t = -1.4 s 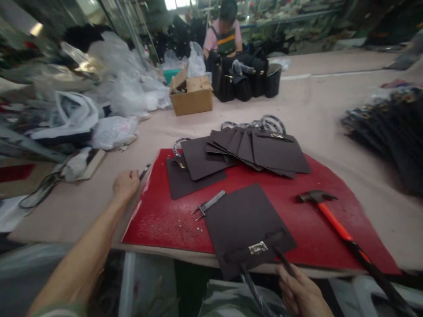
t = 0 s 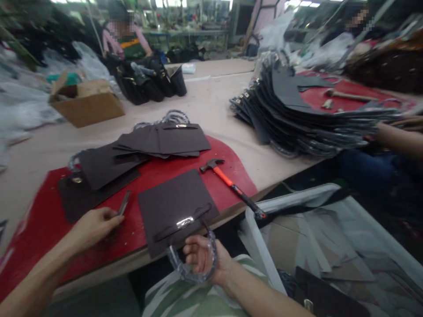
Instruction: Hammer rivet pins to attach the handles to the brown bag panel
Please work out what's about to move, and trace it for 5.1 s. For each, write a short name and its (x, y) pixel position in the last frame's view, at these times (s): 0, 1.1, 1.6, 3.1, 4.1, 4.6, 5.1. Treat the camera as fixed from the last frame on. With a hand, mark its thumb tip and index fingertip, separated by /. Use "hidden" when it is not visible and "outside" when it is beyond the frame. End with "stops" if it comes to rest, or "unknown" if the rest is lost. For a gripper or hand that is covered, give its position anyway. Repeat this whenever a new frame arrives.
brown bag panel with wrapped handle: (177, 210) (184, 205) (181, 206) (179, 203) (176, 187) stops
silver pronged punch tool: (123, 208) (134, 221) (130, 225) (134, 223) (140, 200) (152, 210) (156, 207)
left hand: (129, 217)/(120, 225) (146, 224)/(151, 220) (143, 229)/(148, 224) (147, 226)/(151, 222) (150, 207)/(153, 202) (159, 215)/(160, 210) (160, 215)/(163, 207)
right hand: (200, 236)/(190, 243) (169, 246)/(174, 259) (169, 248)/(173, 253) (160, 243)/(166, 249) (161, 220)/(161, 225) (198, 241)/(196, 246) (229, 184)/(232, 184)

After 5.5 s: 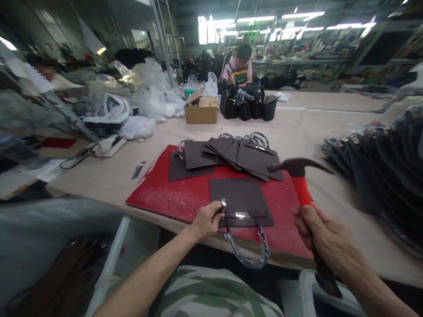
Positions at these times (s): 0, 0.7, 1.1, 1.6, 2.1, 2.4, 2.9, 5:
claw hammer with orange handle: (309, 211) (290, 211) (334, 236) (339, 235) stops
silver pronged punch tool: (223, 205) (220, 207) (218, 210) (203, 192) (201, 190) (198, 193) stops
left hand: (221, 215)/(226, 211) (220, 214)/(225, 210) (222, 214)/(225, 210) (212, 197)/(214, 197) (200, 197)/(199, 194) (226, 218)/(229, 216) (217, 221)/(225, 224) (147, 168)/(142, 167)
right hand: (297, 207)/(293, 219) (288, 218)/(296, 231) (328, 219)/(329, 235) (266, 216)/(260, 208) (262, 218)/(253, 213) (262, 219)/(253, 213) (268, 218)/(260, 221) unknown

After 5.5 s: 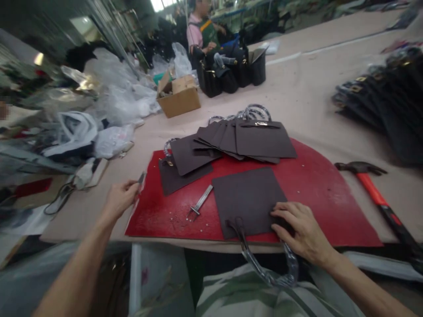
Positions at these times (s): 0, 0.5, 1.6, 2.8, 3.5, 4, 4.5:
claw hammer with orange handle: (382, 204) (382, 204) (382, 204) (382, 204) (382, 204) (381, 207) (391, 208)
dark metal rivet setter: (141, 180) (224, 199) (232, 201) (246, 211) (252, 216) (254, 217) (255, 221)
left hand: (140, 185)/(142, 187) (220, 207)/(224, 206) (234, 202)/(232, 201) (250, 216)/(250, 212) (254, 219)/(253, 213) stops
right hand: (275, 223)/(273, 216) (276, 224)/(274, 218) (277, 224)/(275, 217) (277, 224)/(275, 217) (284, 223)/(283, 218) (378, 213)/(389, 213) (379, 198)/(391, 214)

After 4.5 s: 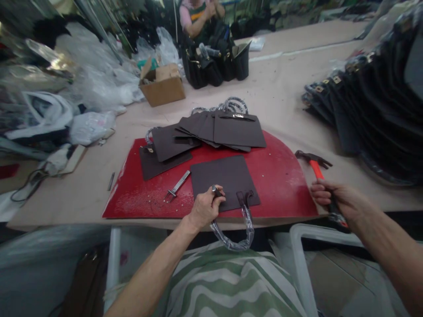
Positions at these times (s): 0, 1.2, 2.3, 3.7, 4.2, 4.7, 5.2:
claw hammer with orange handle: (322, 182) (269, 205) (345, 196) (250, 191) stops
dark metal rivet setter: (217, 193) (223, 194) (223, 193) (207, 198) (204, 196) (209, 195) (213, 196)
left hand: (222, 196)/(223, 190) (224, 199)/(225, 194) (225, 199)/(226, 196) (212, 199)/(214, 196) (210, 197)/(212, 195) (215, 197)/(217, 195) (217, 199)/(220, 197)
right hand: (314, 175)/(321, 187) (271, 209)/(283, 223) (299, 216)/(297, 227) (238, 197)/(247, 195) stops

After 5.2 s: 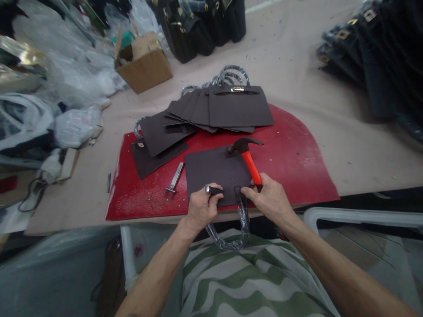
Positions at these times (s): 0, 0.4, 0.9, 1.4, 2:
claw hammer with orange handle: (256, 180) (257, 180) (283, 205) (277, 229) (240, 179)
right hand: (244, 188)/(253, 186) (245, 187)/(253, 187) (283, 212)/(294, 227) (293, 239)/(301, 253) (241, 184)/(247, 190)

